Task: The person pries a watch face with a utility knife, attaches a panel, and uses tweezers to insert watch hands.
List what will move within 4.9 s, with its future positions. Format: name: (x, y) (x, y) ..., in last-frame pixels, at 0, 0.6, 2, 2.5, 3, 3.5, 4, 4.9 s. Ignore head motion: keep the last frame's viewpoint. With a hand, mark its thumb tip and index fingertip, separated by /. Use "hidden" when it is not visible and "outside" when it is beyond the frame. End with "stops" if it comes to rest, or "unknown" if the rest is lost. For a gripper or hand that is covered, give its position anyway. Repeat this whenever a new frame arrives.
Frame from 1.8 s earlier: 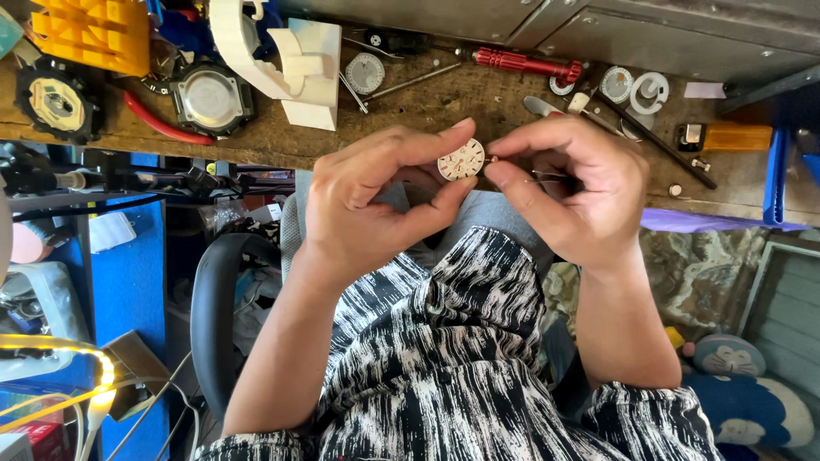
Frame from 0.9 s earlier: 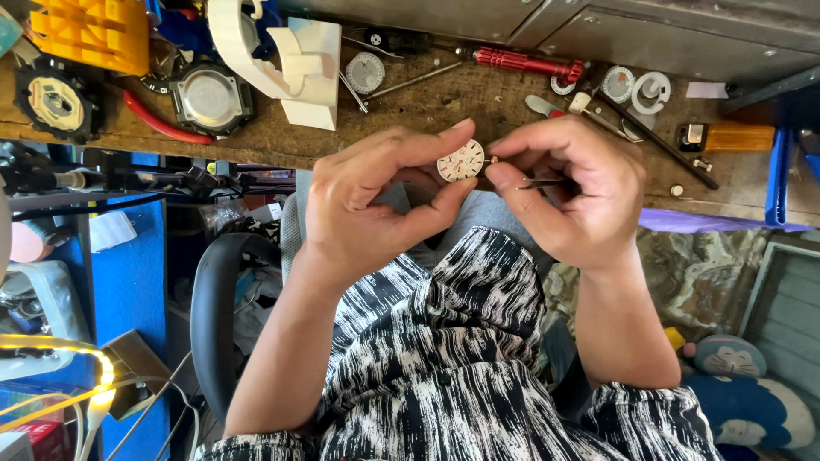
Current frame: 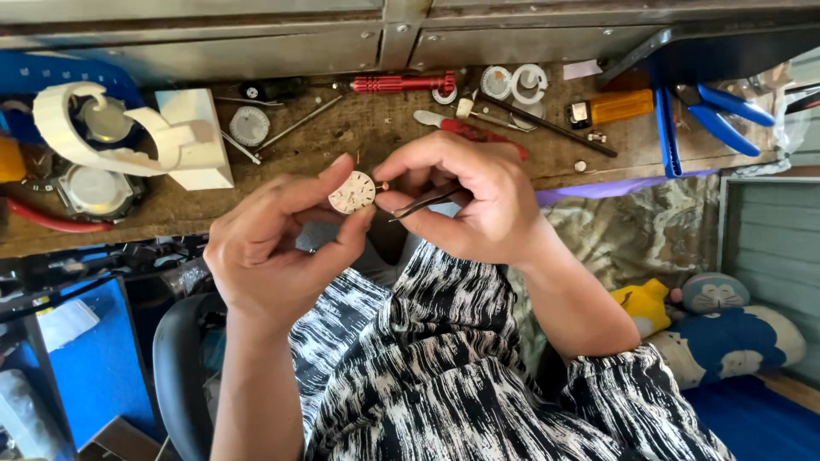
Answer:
dark metal tweezers: (427, 201) (423, 207) (430, 199) (430, 194) (433, 198) (429, 195) (433, 183) (447, 181)
right hand: (380, 197)/(379, 176) (389, 212)/(393, 183) (375, 200)/(372, 162) (381, 185)/(381, 173) (383, 187)/(379, 168) (383, 185)/(379, 170) (387, 179)/(383, 173) (391, 176)/(385, 173)

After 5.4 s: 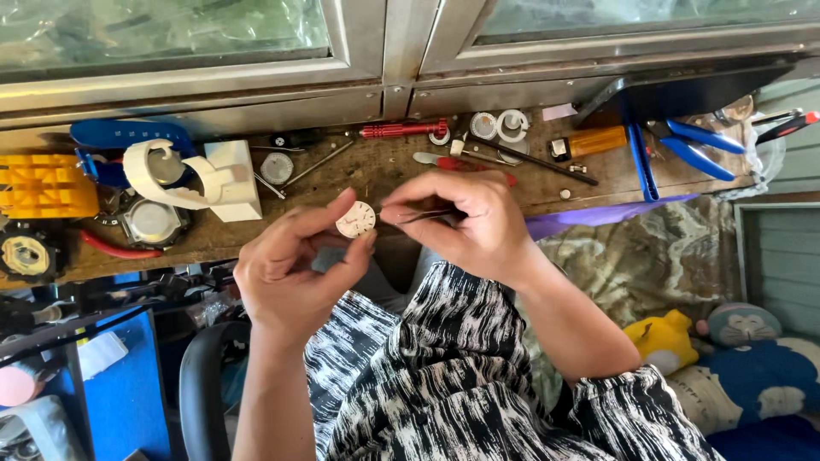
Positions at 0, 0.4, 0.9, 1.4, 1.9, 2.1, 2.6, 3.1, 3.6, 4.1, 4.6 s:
right hand: (385, 212)/(382, 204) (385, 209)/(384, 204) (383, 217)/(379, 199) (381, 223)/(380, 202) (385, 222)/(382, 195) (396, 203)/(387, 184) (394, 211)/(385, 191) (389, 212)/(382, 180) (382, 223)/(379, 174) stops

